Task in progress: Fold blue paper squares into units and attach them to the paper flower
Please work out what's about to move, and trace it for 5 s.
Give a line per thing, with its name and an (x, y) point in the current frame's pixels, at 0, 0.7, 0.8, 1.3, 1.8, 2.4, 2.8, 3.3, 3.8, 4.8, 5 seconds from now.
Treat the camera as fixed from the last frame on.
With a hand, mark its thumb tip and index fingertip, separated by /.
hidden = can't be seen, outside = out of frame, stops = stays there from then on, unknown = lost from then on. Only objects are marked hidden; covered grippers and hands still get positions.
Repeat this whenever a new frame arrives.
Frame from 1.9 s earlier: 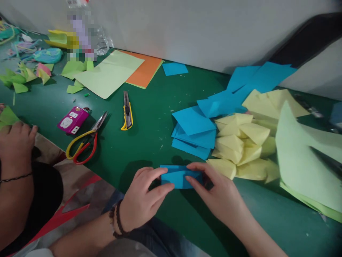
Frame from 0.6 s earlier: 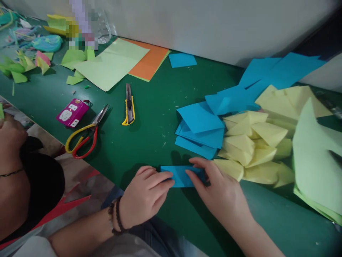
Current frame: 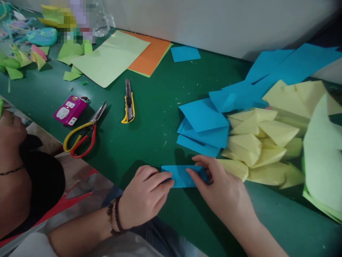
right hand: (192, 165)/(194, 159) (192, 165)/(194, 160) (191, 165)/(195, 160) (191, 165)/(194, 160) (190, 165)/(194, 160) (191, 165)/(195, 160) (202, 170)/(207, 157) (176, 220)/(175, 211) (218, 209)/(222, 208) (204, 192)/(210, 179) (200, 185)/(205, 175)

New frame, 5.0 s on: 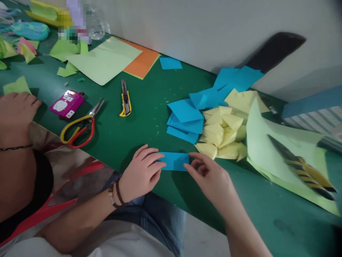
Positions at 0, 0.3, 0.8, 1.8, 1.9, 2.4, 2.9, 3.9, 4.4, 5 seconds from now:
blue paper square: (174, 161) (171, 151) (165, 170) (168, 161) stops
left hand: (160, 167)/(167, 166) (152, 161)/(162, 150) (147, 166)/(157, 169) (155, 165)/(161, 157) (154, 166)/(165, 163) (159, 171)/(165, 163) (158, 173)/(168, 165) stops
right hand: (186, 162)/(189, 157) (187, 160)/(188, 163) (185, 173)/(171, 167) (181, 160)/(177, 150) (180, 161)/(174, 155) (180, 159)/(174, 157) stops

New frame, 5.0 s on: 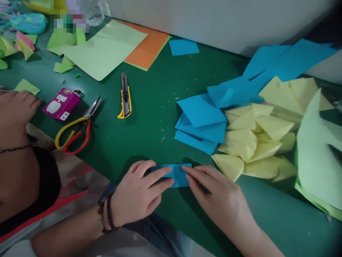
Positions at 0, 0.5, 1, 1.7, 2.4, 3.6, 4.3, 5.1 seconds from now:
blue paper square: (174, 176) (175, 176) (174, 177) (174, 176) (177, 177) (176, 177) (177, 181) (180, 168)
left hand: (160, 189)/(173, 182) (161, 189)/(172, 182) (163, 193)/(173, 181) (163, 194)/(173, 182) (159, 197)/(176, 171) (158, 186)/(178, 181) (163, 178)/(168, 183) (161, 180)/(164, 187)
right hand: (190, 174)/(182, 168) (201, 196)/(198, 186) (177, 217)/(180, 219) (187, 191)/(188, 190) (168, 190)/(166, 197) (193, 187)/(197, 182) (199, 201)/(191, 194) (192, 192)/(181, 185)

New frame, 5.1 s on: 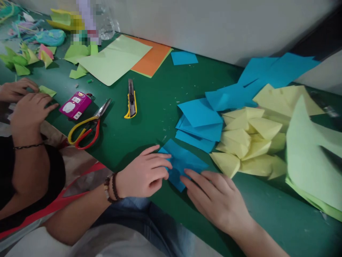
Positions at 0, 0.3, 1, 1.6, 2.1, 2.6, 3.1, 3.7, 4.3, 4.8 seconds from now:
left hand: (163, 174)/(165, 181) (167, 171)/(178, 167) (167, 174)/(174, 174) (167, 176)/(174, 177) (170, 178)/(179, 178) (170, 179)/(178, 178) (170, 179)/(180, 178) (167, 174)/(183, 167) (169, 175)/(182, 168) (169, 177)/(182, 170)
right hand: (191, 185)/(181, 179) (197, 193)/(179, 182) (193, 182)/(182, 181) (192, 184)/(185, 185) (189, 172)/(186, 172) (188, 171)/(185, 172) (189, 170)/(186, 170) (186, 177)/(187, 182) (171, 204)/(171, 205) (179, 199)/(181, 200)

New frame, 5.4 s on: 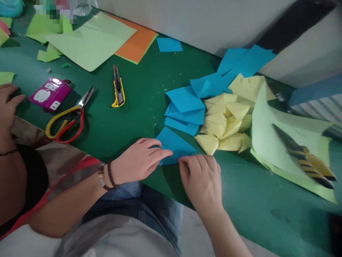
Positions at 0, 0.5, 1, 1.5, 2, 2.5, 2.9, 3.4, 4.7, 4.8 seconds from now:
left hand: (159, 159)/(172, 153) (161, 163)/(173, 161) (161, 167)/(168, 164) (162, 175)/(162, 169) (164, 177)/(171, 167) (164, 177)/(169, 169) (163, 177)/(169, 168) (163, 176)/(170, 170) (163, 176)/(167, 171) (163, 177)/(170, 169)
right hand: (182, 159)/(182, 164) (200, 156)/(195, 147) (189, 171)/(181, 169) (180, 159)/(178, 157) (180, 153)/(180, 154) (180, 153)/(180, 155) (179, 153)/(180, 156) (179, 153)/(179, 156) (200, 169)/(203, 168) (193, 164)/(195, 165)

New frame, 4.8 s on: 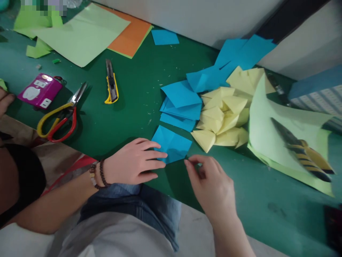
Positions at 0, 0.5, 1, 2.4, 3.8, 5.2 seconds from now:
left hand: (158, 174)/(165, 166) (155, 167)/(169, 155) (160, 179)/(165, 165) (160, 181)/(169, 170) (160, 181)/(166, 170) (159, 181)/(167, 166)
right hand: (189, 161)/(191, 161) (164, 167)/(164, 174) (192, 163)/(186, 161) (179, 154)/(175, 153) (180, 184)/(178, 180) (185, 156)/(183, 151)

